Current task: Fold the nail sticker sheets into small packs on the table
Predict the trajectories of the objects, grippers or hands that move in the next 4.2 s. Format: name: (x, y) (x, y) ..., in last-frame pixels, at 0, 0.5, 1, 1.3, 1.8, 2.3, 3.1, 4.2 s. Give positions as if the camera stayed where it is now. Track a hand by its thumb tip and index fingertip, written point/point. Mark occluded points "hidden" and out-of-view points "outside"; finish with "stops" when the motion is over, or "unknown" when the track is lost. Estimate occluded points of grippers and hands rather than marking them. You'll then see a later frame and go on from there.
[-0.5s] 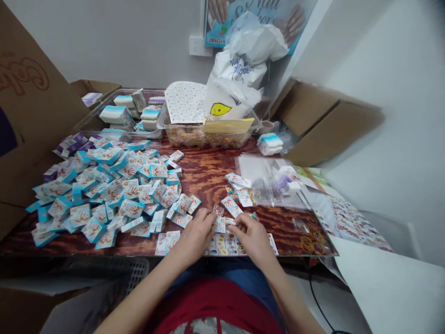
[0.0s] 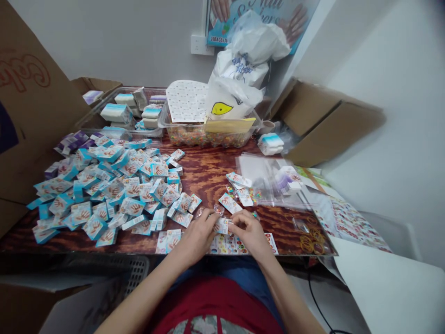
small white and blue nail sticker pack: (222, 225) (223, 224) (217, 221) (219, 225) (217, 231) (219, 238) (215, 232) (167, 208)
left hand: (211, 230)/(223, 218) (216, 232)/(222, 220) (214, 223)/(210, 207) (217, 228)/(219, 215) (214, 230)/(215, 218) (215, 238)/(215, 220) (214, 230)/(217, 219) (162, 209)/(162, 200)
right hand: (229, 225)/(234, 231) (228, 218)/(225, 225) (222, 218)/(222, 213) (224, 219)/(224, 215) (220, 218)/(217, 221) (219, 223)/(224, 227) (219, 224)/(215, 216) (235, 228)/(229, 224)

